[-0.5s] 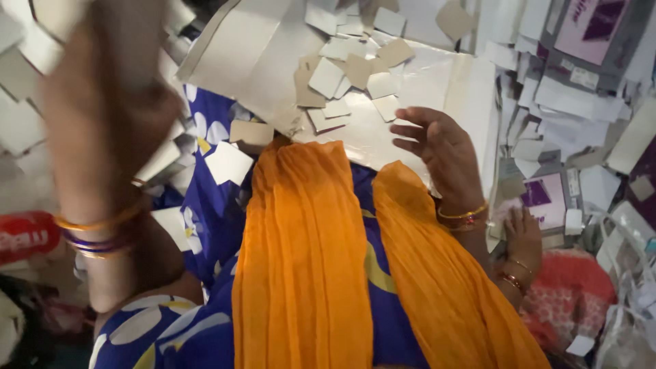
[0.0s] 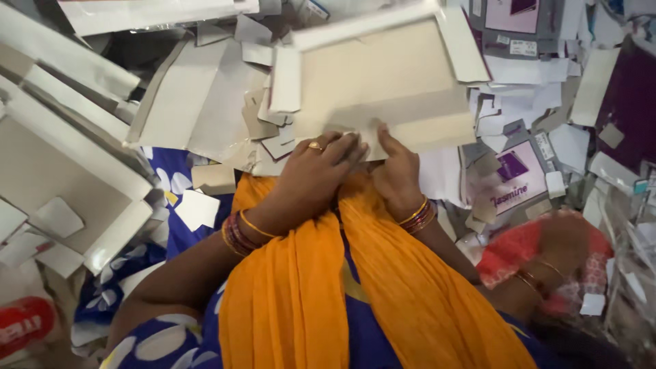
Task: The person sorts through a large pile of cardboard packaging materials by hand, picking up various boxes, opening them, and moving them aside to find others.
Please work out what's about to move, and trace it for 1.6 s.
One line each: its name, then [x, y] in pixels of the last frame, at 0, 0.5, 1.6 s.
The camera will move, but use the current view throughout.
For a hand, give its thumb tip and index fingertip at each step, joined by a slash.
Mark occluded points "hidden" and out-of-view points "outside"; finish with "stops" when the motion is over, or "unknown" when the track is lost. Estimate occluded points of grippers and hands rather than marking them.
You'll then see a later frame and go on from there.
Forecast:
flattened cardboard box: [377, 87] [429, 61] [358, 59]
left hand: [343, 173]/[363, 142] [335, 153]/[329, 134] [314, 110]/[311, 98]
right hand: [388, 126]/[371, 121] [433, 115]/[429, 103] [485, 129]/[440, 91]

